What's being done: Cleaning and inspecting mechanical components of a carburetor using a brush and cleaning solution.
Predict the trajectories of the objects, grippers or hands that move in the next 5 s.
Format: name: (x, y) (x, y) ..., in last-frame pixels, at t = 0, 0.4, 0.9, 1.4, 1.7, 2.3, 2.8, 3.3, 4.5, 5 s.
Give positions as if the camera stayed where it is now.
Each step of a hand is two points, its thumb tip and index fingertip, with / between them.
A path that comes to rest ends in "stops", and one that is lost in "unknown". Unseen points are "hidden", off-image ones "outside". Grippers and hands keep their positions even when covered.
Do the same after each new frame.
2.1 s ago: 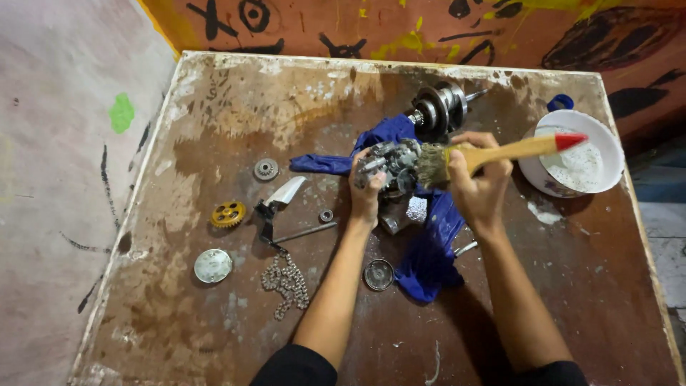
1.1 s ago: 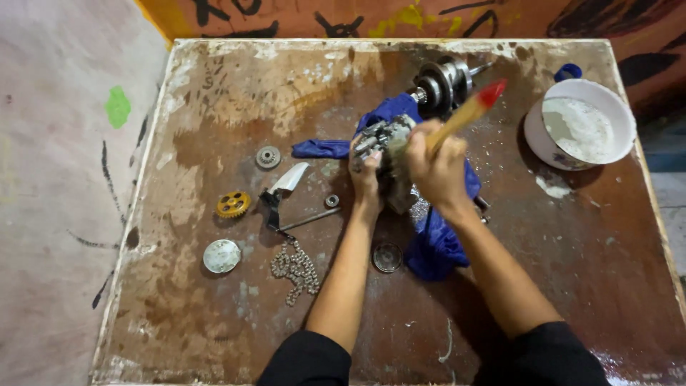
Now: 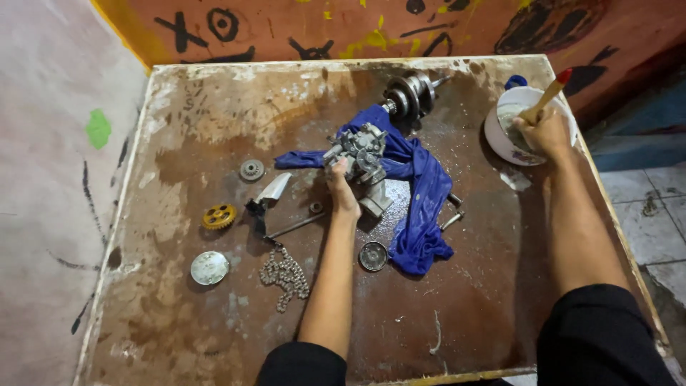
gray metal carburetor: (362, 157) (363, 156) (370, 159) (370, 159) (376, 159) (368, 158) (366, 168) (365, 158) (373, 164) (359, 168)
wooden paintbrush with red tip: (539, 106) (547, 103) (534, 105) (594, 84) (593, 84) (532, 98) (426, 139) (432, 133) (422, 126) (457, 137)
left hand: (342, 161)/(341, 150) (340, 162)/(343, 153) (348, 161)/(352, 152) (350, 161)/(355, 150) (358, 158)/(361, 144) (347, 160)/(352, 150) (350, 162)/(354, 147) (351, 157)/(353, 144) (363, 165)/(362, 141) (329, 162)/(344, 147)
right hand: (511, 123)/(520, 119) (522, 110)/(534, 115) (518, 123)/(519, 121) (565, 77)/(557, 97) (577, 71)/(581, 83) (513, 96)/(492, 97) (388, 134)/(388, 122) (393, 133)/(394, 120) (403, 135)/(402, 132) (425, 129)/(415, 128)

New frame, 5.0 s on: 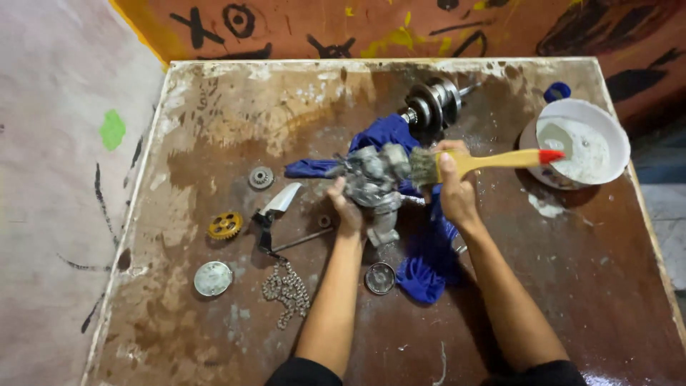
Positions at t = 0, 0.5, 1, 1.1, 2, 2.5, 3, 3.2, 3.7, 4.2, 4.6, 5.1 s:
gray metal carburetor: (375, 182) (363, 175) (368, 172) (366, 174) (356, 171) (358, 172) (354, 173) (352, 170) (361, 179) (347, 166) (346, 168) (341, 168)
wooden paintbrush with red tip: (486, 162) (449, 187) (441, 205) (440, 187) (449, 201) (450, 174) (442, 201) (424, 208) (439, 201) (445, 196) (433, 204) (424, 216)
left hand: (343, 175)/(361, 158) (334, 170)/(349, 157) (340, 172)/(357, 157) (335, 172)/(358, 157) (326, 175)/(347, 158) (328, 177)/(338, 171) (323, 178)/(338, 170) (322, 176)/(334, 170) (329, 178)/(345, 168) (318, 170)/(342, 159) (315, 166)/(344, 153) (306, 165)/(345, 150)
right hand: (450, 150)/(439, 148) (405, 169)/(406, 167) (404, 181)/(401, 175) (404, 185)/(404, 180) (411, 189)/(404, 172) (406, 178)/(407, 167) (410, 179)/(403, 168) (398, 186)/(394, 174) (403, 189)/(404, 183) (408, 186)/(407, 183) (392, 187)/(393, 181) (378, 218)/(377, 202)

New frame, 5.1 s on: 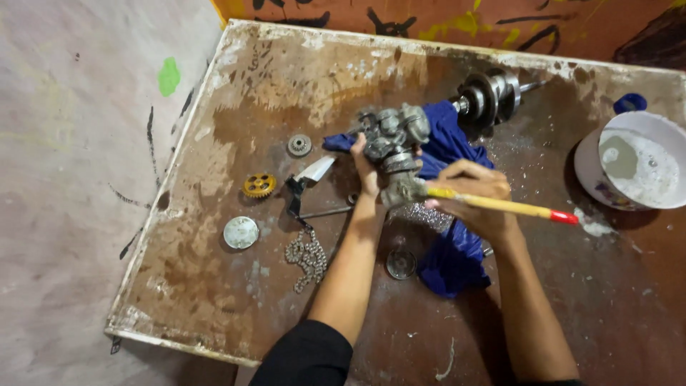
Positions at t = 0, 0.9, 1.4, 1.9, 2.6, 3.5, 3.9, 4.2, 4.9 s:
gray metal carburetor: (391, 142) (399, 137) (408, 140) (413, 136) (409, 138) (388, 137) (391, 137) (392, 132) (395, 133)
wooden paintbrush with red tip: (477, 200) (518, 165) (503, 180) (468, 182) (588, 167) (571, 179) stops
blue cloth: (456, 231) (456, 231) (456, 231) (456, 231) (456, 231) (462, 184) (440, 209) stops
left hand: (357, 133)/(399, 123) (384, 142)/(379, 131) (396, 142)/(380, 129) (404, 146)/(383, 129) (407, 149)/(379, 129) (412, 149)/(414, 132) (406, 151)/(414, 137) (408, 144)/(414, 137) (411, 145)/(412, 137)
right hand: (425, 197)/(427, 181) (474, 153)/(470, 150) (465, 164)/(461, 163) (451, 168)/(450, 172) (547, 162)/(541, 171) (464, 197)/(477, 177) (517, 194)/(514, 177) (618, 144)/(615, 146) (633, 160)/(644, 146)

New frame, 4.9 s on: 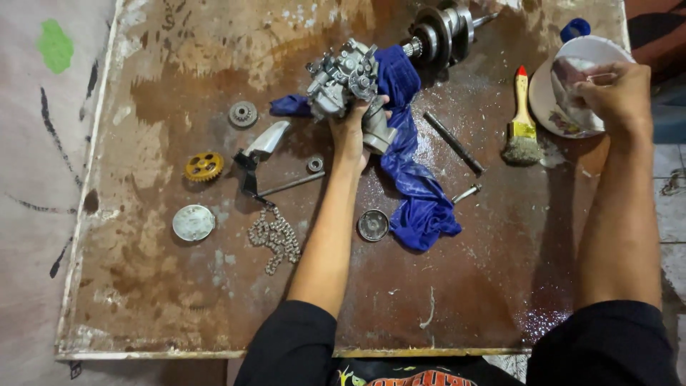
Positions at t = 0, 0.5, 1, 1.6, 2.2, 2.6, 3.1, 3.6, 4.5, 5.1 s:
gray metal carburetor: (347, 85) (350, 83) (352, 79) (355, 78) (360, 77) (349, 80) (352, 81) (351, 83) (355, 84) (357, 83)
small piece of sandpaper: (572, 80) (569, 94) (604, 80) (609, 84) (614, 59) (410, 131) (390, 121) (377, 135) (393, 119) (378, 139)
left hand: (366, 96)/(366, 87) (367, 97)/(371, 84) (379, 98)/(376, 88) (380, 99)/(381, 89) (378, 100)/(380, 88) (368, 96)/(370, 85) (373, 99)/(374, 87) (373, 100)/(374, 89) (371, 99)/(379, 93) (374, 102)/(381, 94)
right hand: (578, 89)/(587, 74) (566, 87)/(565, 94) (608, 85)/(624, 67) (636, 70)/(623, 84) (621, 56)/(621, 57) (402, 142)/(408, 122) (391, 133)/(387, 114) (386, 137)/(381, 120) (395, 132)/(392, 116) (386, 136)/(379, 126)

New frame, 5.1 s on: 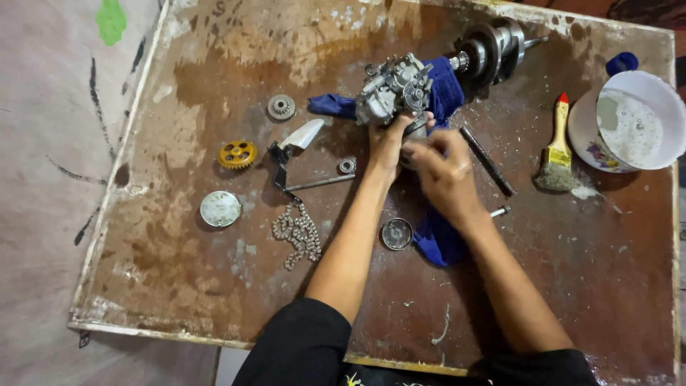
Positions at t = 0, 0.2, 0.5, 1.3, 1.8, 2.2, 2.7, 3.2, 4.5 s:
gray metal carburetor: (396, 92) (396, 95) (401, 90) (408, 86) (397, 86) (398, 90) (389, 89) (393, 87) (391, 83)
small piece of sandpaper: (412, 151) (416, 144) (426, 132) (422, 137) (426, 124) (422, 140) (454, 126) (418, 137) (419, 142)
left hand: (410, 113)/(417, 106) (411, 113)/(416, 106) (414, 112)/(418, 105) (420, 114)/(415, 95) (411, 108)/(414, 98) (412, 105)/(414, 95) (406, 103)/(413, 98) (410, 107)/(411, 97) (405, 103)/(407, 91)
right hand: (420, 149)/(415, 138) (426, 150)/(416, 140) (429, 153)/(415, 143) (423, 158)/(411, 143) (422, 151)/(414, 139) (421, 153)/(413, 139) (450, 132)/(452, 126) (417, 148)/(420, 130) (422, 166)/(417, 145)

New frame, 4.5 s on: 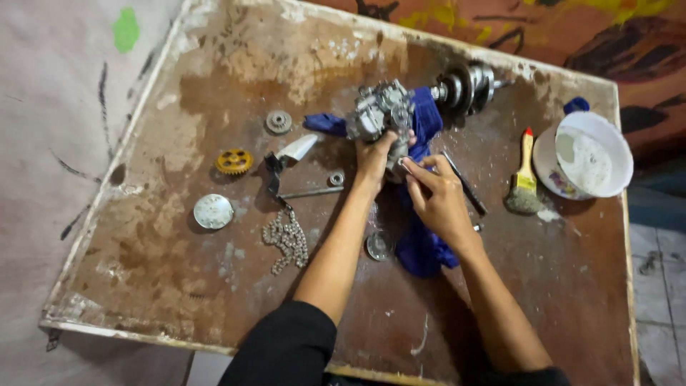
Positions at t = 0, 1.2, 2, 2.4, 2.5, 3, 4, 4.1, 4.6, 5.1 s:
gray metal carburetor: (383, 115) (400, 126) (385, 129) (384, 130) (384, 128) (387, 128) (401, 134) (401, 135) (408, 138) (406, 132)
small piece of sandpaper: (406, 164) (589, 163) (574, 147) (585, 139) (584, 139) (577, 140) (425, 134) (424, 138) (486, 128) (455, 137)
left hand: (394, 133)/(397, 123) (410, 141)/(408, 130) (395, 143)/(397, 136) (397, 145)/(395, 137) (395, 145)/(396, 138) (400, 145)/(398, 136) (415, 158)/(412, 134) (414, 160)/(410, 132) (413, 162)/(409, 141) (405, 150)/(416, 132)
right hand: (409, 185)/(404, 166) (583, 171)/(593, 167) (576, 148)/(582, 143) (587, 137)/(579, 158) (589, 137)/(578, 162) (559, 139)/(597, 125) (429, 139)/(429, 126) (427, 144)/(426, 132) (483, 111)/(478, 113) (460, 141)/(474, 119)

